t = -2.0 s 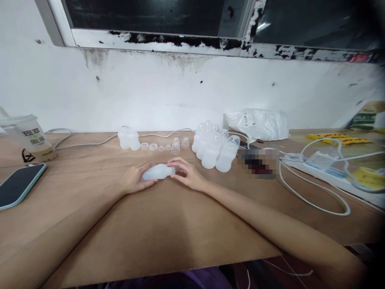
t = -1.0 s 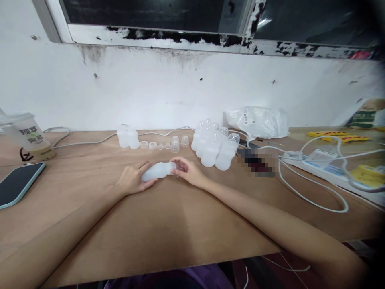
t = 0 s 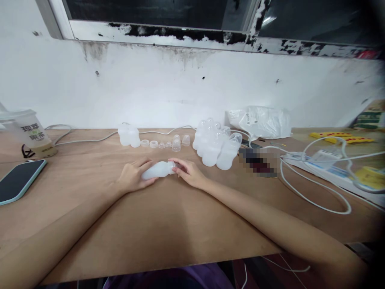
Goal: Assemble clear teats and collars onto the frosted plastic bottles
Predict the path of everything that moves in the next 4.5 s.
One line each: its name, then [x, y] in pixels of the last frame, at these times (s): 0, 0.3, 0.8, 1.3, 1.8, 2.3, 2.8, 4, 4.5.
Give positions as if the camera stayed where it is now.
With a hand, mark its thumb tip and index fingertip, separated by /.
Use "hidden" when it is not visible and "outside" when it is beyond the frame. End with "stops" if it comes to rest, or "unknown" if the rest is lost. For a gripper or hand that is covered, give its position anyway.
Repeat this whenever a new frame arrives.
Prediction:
frosted plastic bottle: [156, 170] [156, 170] [157, 170] [156, 169] [158, 169] [159, 168] [152, 159] [153, 160] [154, 163]
collar with clear teat: [172, 167] [172, 167] [173, 168] [172, 165] [173, 168] [174, 165] [164, 148] [164, 150] [166, 157]
clear dome cap: [176, 145] [176, 145] [176, 145] [176, 145] [176, 145] [176, 145] [176, 145] [181, 158] [176, 156]
left hand: [156, 177]/[158, 162] [156, 177]/[158, 162] [157, 178]/[158, 163] [156, 176]/[155, 162] [158, 176]/[158, 162] [158, 174]/[157, 162] [156, 166]/[151, 158] [156, 167]/[152, 157] [157, 170]/[154, 160]
right hand: [173, 170]/[168, 160] [173, 169]/[169, 164] [176, 163]/[173, 166] [173, 174]/[168, 161] [172, 161]/[175, 168] [177, 155]/[173, 167] [174, 150]/[173, 141] [185, 152]/[182, 154] [180, 156]/[178, 152]

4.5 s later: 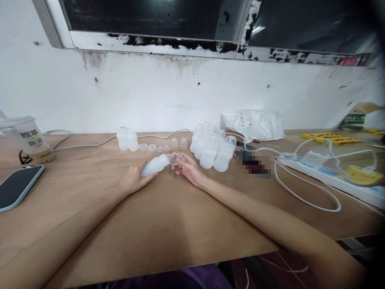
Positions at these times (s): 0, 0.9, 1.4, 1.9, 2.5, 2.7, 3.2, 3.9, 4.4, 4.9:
frosted plastic bottle: [153, 166] [156, 175] [159, 176] [198, 173] [188, 149] stops
collar with clear teat: [165, 161] [170, 169] [172, 168] hidden hidden hidden hidden hidden hidden hidden
clear dome cap: [174, 159] [176, 168] [178, 167] [204, 154] [196, 141] [194, 139] [190, 132] stops
left hand: [156, 173]/[153, 164] [159, 182]/[157, 172] [162, 182]/[160, 175] [162, 182]/[163, 168] [162, 184]/[164, 171] [162, 184]/[165, 171] [122, 153]/[118, 147] [123, 144]/[125, 138] [126, 142]/[125, 135] [151, 148]/[150, 145]
right hand: [178, 160]/[176, 156] [172, 175]/[170, 164] [172, 177]/[173, 164] [202, 168]/[199, 158] [185, 143]/[184, 132] [185, 143]/[185, 132] [164, 176]/[159, 164] [164, 176]/[160, 168] [164, 176]/[160, 168] [153, 156]/[151, 145]

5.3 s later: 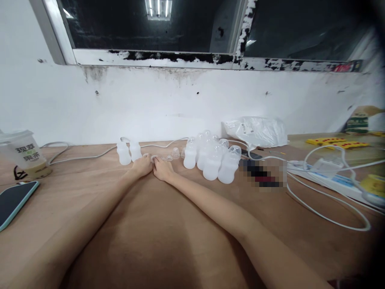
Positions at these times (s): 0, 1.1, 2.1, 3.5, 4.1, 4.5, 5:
translucent collar ring: [154, 157] [154, 157] [159, 184] [160, 180] [163, 181] stops
clear silicone teat: [161, 160] [161, 160] [170, 189] [163, 180] [163, 180] stops
left hand: [151, 161]/[150, 160] [164, 187]/[162, 173] [161, 187]/[163, 178] [163, 185]/[161, 173] [163, 187]/[164, 174] [161, 183]/[162, 181] [162, 187]/[162, 182]
right hand: [155, 165]/[153, 159] [167, 181]/[161, 174] [170, 186]/[170, 186] [171, 183]/[161, 172] [166, 177]/[164, 176] [165, 186]/[166, 182] [166, 186]/[166, 182]

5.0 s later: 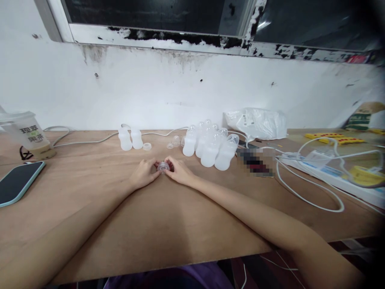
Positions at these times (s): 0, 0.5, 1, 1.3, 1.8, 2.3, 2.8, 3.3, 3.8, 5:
translucent collar ring: [163, 167] [163, 167] [165, 167] [165, 169] [163, 167] [164, 168] [164, 168] [164, 169] [164, 167] [171, 158]
clear silicone teat: [163, 166] [163, 166] [165, 166] [165, 168] [163, 166] [164, 166] [164, 167] [164, 167] [164, 165] [171, 153]
left hand: [161, 170]/[162, 166] [160, 169]/[162, 167] [163, 166]/[164, 163] [163, 167]/[163, 165] [161, 166]/[160, 164] [162, 167]/[161, 166] [162, 167]/[161, 167] [162, 166]/[160, 167] [163, 169]/[161, 165] [145, 142]/[143, 124]
right hand: [165, 170]/[165, 166] [166, 170]/[164, 166] [166, 166]/[162, 162] [165, 168]/[164, 167] [164, 167]/[164, 166] [166, 166]/[163, 165] [166, 166]/[163, 166] [166, 166]/[164, 167] [168, 169]/[162, 163] [172, 155]/[169, 150]

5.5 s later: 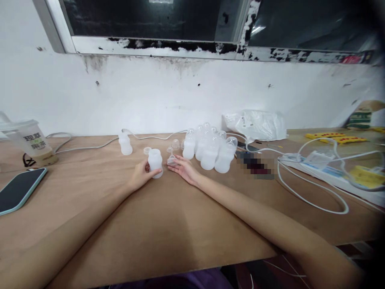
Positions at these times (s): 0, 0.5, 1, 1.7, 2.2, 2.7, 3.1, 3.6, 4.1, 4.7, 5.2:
frosted plastic bottle: [155, 164] [157, 164] [156, 168] [157, 173] [156, 172] [156, 169] [157, 170] [156, 168] [157, 170] [142, 156] [142, 156]
translucent collar ring: [171, 161] [174, 157] [171, 165] [171, 170] [170, 169] [169, 166] [170, 166] [169, 167] [170, 168] [153, 147] [155, 146]
clear silicone teat: [171, 157] [176, 154] [175, 165] hidden hidden [174, 164] hidden hidden hidden [157, 143] [158, 143]
left hand: [160, 170]/[157, 163] [161, 171]/[158, 159] [158, 176]/[158, 162] [159, 179]/[159, 164] [158, 179]/[158, 164] [158, 176]/[157, 162] [158, 177]/[157, 162] [156, 175]/[157, 161] [159, 177]/[159, 163] [148, 159]/[143, 149] [150, 160]/[145, 149]
right hand: [173, 159]/[173, 156] [176, 157]/[176, 153] [170, 173]/[167, 160] [171, 164]/[166, 163] [169, 171]/[169, 171] [170, 170]/[168, 161] [170, 168]/[166, 161] [166, 163]/[170, 168] [167, 161]/[167, 172] [162, 143]/[165, 137] [155, 144]/[157, 144]

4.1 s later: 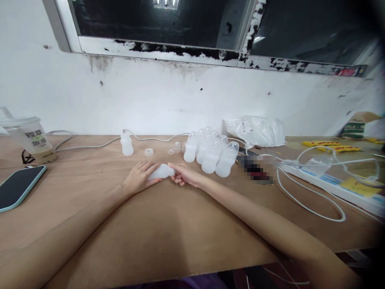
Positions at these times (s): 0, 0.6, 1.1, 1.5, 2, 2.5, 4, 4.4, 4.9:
frosted plastic bottle: [159, 172] [146, 157] [148, 157] [145, 157] [152, 165] [153, 165] [158, 172] [180, 168] [195, 160]
translucent collar ring: [172, 170] [156, 148] [157, 148] [151, 146] [161, 157] [163, 158] [170, 167] [184, 153] hidden
clear silicone teat: hidden [159, 145] [161, 145] [153, 140] [166, 153] [168, 156] [175, 164] hidden hidden
clear dome cap: hidden hidden hidden [164, 170] [177, 157] [172, 158] [176, 164] [186, 147] hidden
left hand: [160, 179]/[161, 165] [150, 161]/[145, 150] [152, 161]/[147, 150] [149, 161]/[144, 154] [154, 170]/[151, 161] [155, 171]/[152, 162] [162, 177]/[161, 167] [168, 182]/[168, 166] [165, 181]/[168, 172]
right hand: [169, 163]/[169, 174] [163, 145]/[166, 139] [157, 145]/[159, 145] [169, 173]/[166, 168] [182, 156]/[180, 157] [178, 162]/[177, 156] [175, 170]/[172, 159] [181, 158]/[180, 143] [197, 148]/[199, 141]

